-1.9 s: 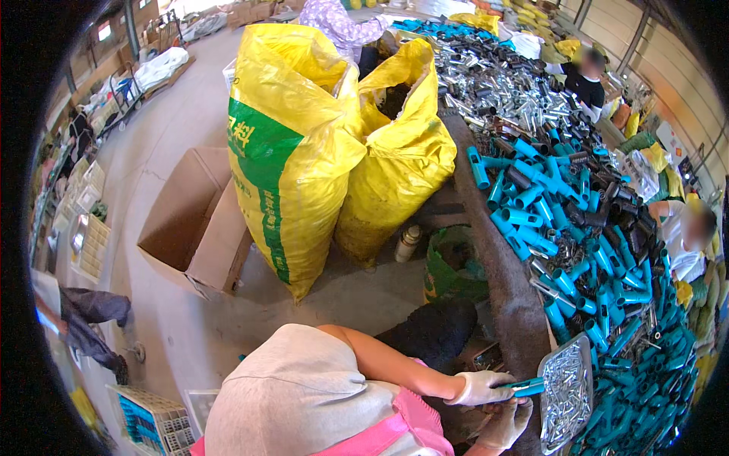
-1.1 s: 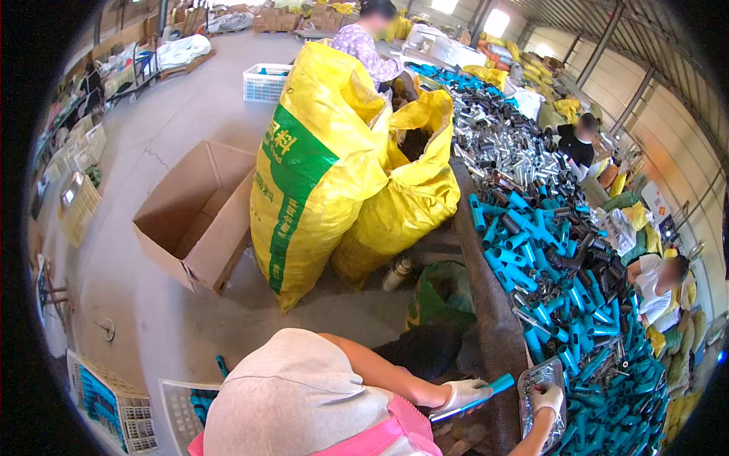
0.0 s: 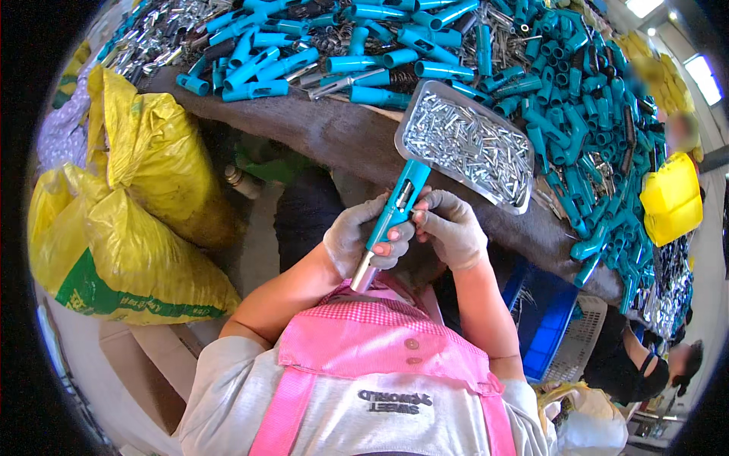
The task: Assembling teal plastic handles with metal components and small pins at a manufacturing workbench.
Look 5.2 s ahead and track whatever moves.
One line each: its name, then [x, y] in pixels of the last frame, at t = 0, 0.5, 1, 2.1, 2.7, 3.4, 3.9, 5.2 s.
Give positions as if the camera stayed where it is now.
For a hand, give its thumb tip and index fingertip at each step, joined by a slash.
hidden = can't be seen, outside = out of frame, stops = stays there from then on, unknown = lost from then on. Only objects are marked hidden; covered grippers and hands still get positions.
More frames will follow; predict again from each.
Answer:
teal slotted tube with metal shaft: [393, 214] [396, 222] [399, 203] [370, 173] [404, 170] [425, 209] [400, 176] [370, 125]
black grip sleeve: hidden hidden hidden hidden [537, 107] [473, 136] [410, 168] [377, 118]
left hand: [388, 191]/[421, 203] [391, 200]/[426, 220] [390, 187]/[417, 196] [365, 163]/[376, 163] [402, 187]/[395, 168] [433, 230]/[447, 185] [413, 193]/[399, 160] [387, 136]/[367, 115]
right hand: [418, 216]/[422, 212] [414, 226]/[400, 218] [378, 279]/[366, 259] [443, 99]/[443, 82] [544, 112]/[551, 106] [466, 218]/[462, 195] [489, 126]/[482, 121] [434, 33]/[437, 36]

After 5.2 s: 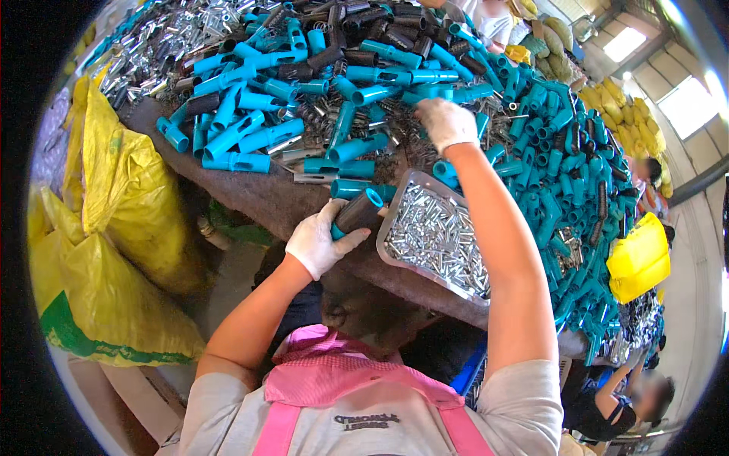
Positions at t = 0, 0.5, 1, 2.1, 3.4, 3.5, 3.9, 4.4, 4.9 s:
teal slotted tube with metal shaft: [351, 219] [349, 218] [349, 221] [346, 217] [406, 322] [408, 322] [400, 302] [425, 309] [369, 337]
black grip sleeve: [358, 212] [355, 212] [356, 215] [353, 210] [415, 321] [416, 321] [405, 299] [431, 305] [376, 334]
metal coil spring: hidden hidden hidden hidden [458, 325] [446, 326] [423, 285] [452, 295] [408, 308]
teal pistol-grip handle: hidden hidden hidden hidden hidden hidden [576, 179] [476, 276] [419, 356]
left hand: [367, 234]/[348, 206] [364, 233]/[345, 206] [365, 236]/[344, 209] [361, 232]/[341, 204] [410, 333]/[421, 302] [414, 336]/[423, 305] [411, 320]/[404, 299] [439, 325]/[438, 291] [382, 362]/[390, 338]
right hand: [422, 114]/[424, 115] [437, 154]/[416, 136] [405, 171]/[384, 138] [439, 180]/[426, 171] [482, 290]/[483, 279] [503, 262]/[504, 247] [559, 179]/[575, 176] [484, 298]/[482, 273] [411, 368]/[427, 329]

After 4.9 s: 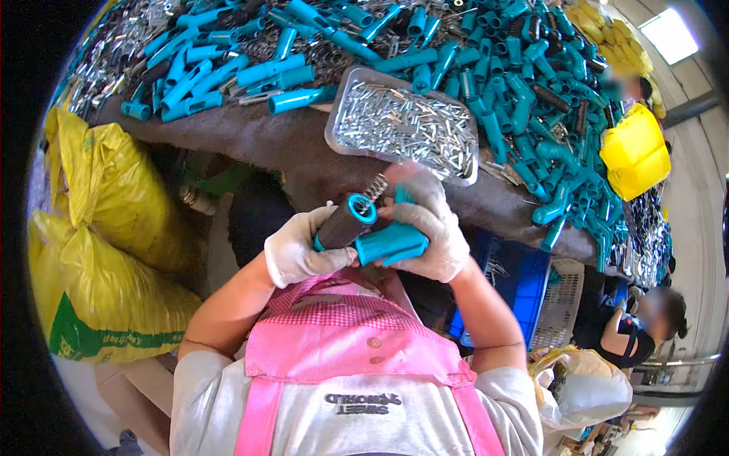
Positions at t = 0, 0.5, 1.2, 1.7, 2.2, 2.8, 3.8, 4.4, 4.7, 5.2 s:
teal slotted tube with metal shaft: [336, 230] [323, 273] [326, 295] [326, 298] [309, 259] [331, 269] [313, 239] [333, 134] [351, 109] [386, 210]
black grip sleeve: [343, 225] [340, 270] [344, 295] [348, 295] [351, 261] [354, 270] [347, 236] [373, 190] [378, 176] [370, 240]
metal coil spring: [372, 190] [377, 262] [374, 290] hidden hidden hidden hidden hidden hidden hidden
teal pistol-grip handle: [394, 243] [428, 256] [415, 285] [405, 262] [418, 255] [430, 262] [427, 236] [407, 256] [403, 224] [360, 259]
left hand: [354, 256]/[360, 229] [335, 293]/[339, 265] [335, 317]/[353, 299] [336, 318]/[354, 306] [336, 274]/[343, 248] [346, 273]/[347, 242] [337, 256]/[342, 227] [351, 135]/[348, 99] [373, 102]/[375, 95] [384, 187]/[400, 195]
right hand: [389, 261]/[395, 207] [429, 278]/[428, 252] [421, 303]/[413, 280] [404, 277]/[391, 272] [440, 200]/[432, 166] [459, 198]/[439, 176] [476, 258]/[472, 186] [432, 234]/[376, 220] [386, 251]/[399, 187] [552, 130]/[557, 128]

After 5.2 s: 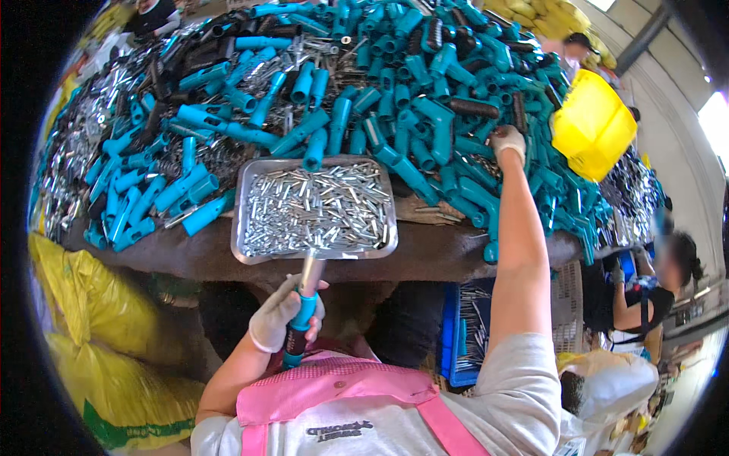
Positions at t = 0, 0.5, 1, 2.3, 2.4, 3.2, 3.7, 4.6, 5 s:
teal slotted tube with metal shaft: [304, 308] [291, 325] [304, 331] [276, 338] [271, 337] [272, 340] [271, 343] [273, 331] [334, 339]
black grip sleeve: [296, 340] [280, 353] [289, 356] [223, 344] [220, 346] [218, 345] [217, 348] [316, 345] [341, 342]
teal pistol-grip handle: [292, 359] [276, 372] [277, 374] [187, 338] [188, 343] [184, 338] [185, 340] [239, 355] [360, 352]
threaded metal nozzle: hidden hidden [394, 236] [336, 325] [318, 329] [326, 329] [326, 329] [292, 269] hidden
left hand: [291, 292]/[320, 284] [287, 312]/[310, 302] [307, 318]/[325, 314] [287, 345]/[285, 325] [285, 345]/[281, 325] [282, 348]/[280, 329] [283, 352]/[280, 330] [273, 334]/[272, 317] [342, 338]/[343, 335]
right hand: [492, 135]/[498, 130] [515, 126]/[518, 127] [416, 247]/[380, 221] [341, 334]/[330, 311] [327, 340]/[316, 313] [324, 331]/[319, 319] [332, 336]/[325, 320] [314, 353]/[311, 301] [343, 366]/[348, 344]

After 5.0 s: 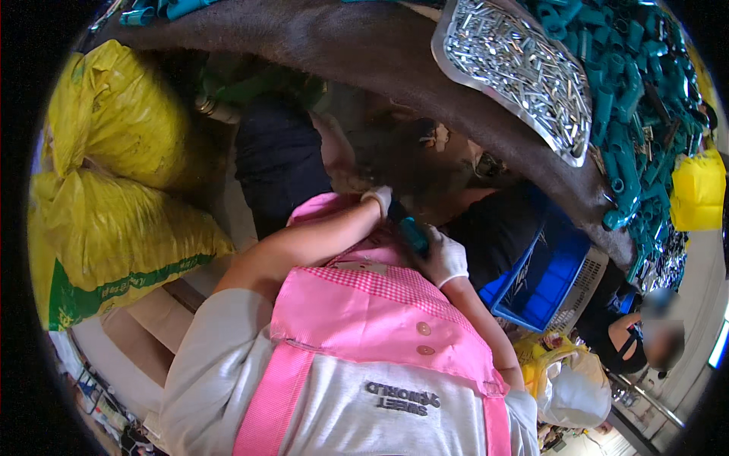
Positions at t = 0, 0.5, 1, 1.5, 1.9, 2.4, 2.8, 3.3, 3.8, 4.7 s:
left hand: [388, 207]/[389, 204] [383, 216]/[380, 206] [410, 172]/[402, 169] [394, 166]/[384, 171] [401, 162]/[391, 168] [382, 152]/[372, 159] [384, 156]/[372, 161] [392, 154]/[381, 159] [382, 157]/[372, 161] [391, 165]/[381, 165]
right hand: [411, 249]/[425, 225] [402, 241]/[414, 212] [387, 211]/[398, 205] [386, 208]/[390, 208] [394, 202]/[393, 201] [397, 193]/[396, 190] [390, 194]/[392, 193] [385, 201]/[392, 200] [400, 196]/[399, 187] [389, 203]/[391, 204]

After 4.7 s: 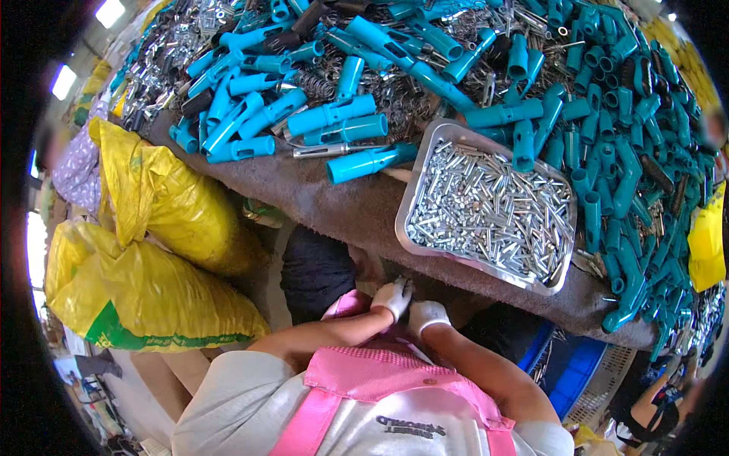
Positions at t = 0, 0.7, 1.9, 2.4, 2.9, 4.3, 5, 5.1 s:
teal slotted tube with metal shaft: hidden hidden hidden [409, 305] [480, 422] hidden hidden hidden
black grip sleeve: hidden hidden hidden [414, 304] [490, 426] hidden hidden hidden
teal pistol-grip handle: hidden hidden hidden [438, 310] outside hidden hidden hidden
left hand: [411, 284]/[404, 283] [408, 280]/[399, 283] [409, 279]/[400, 281] [413, 312]/[419, 298] [478, 420]/[523, 418] [490, 313]/[509, 306] [469, 321]/[492, 317] [456, 294]/[477, 289]
right hand: [407, 317]/[411, 317] [412, 311]/[413, 310] [407, 311]/[409, 312] [440, 341]/[450, 326] [480, 433]/[499, 425] [346, 419]/[359, 427] [491, 407]/[491, 401] [527, 376]/[528, 368]

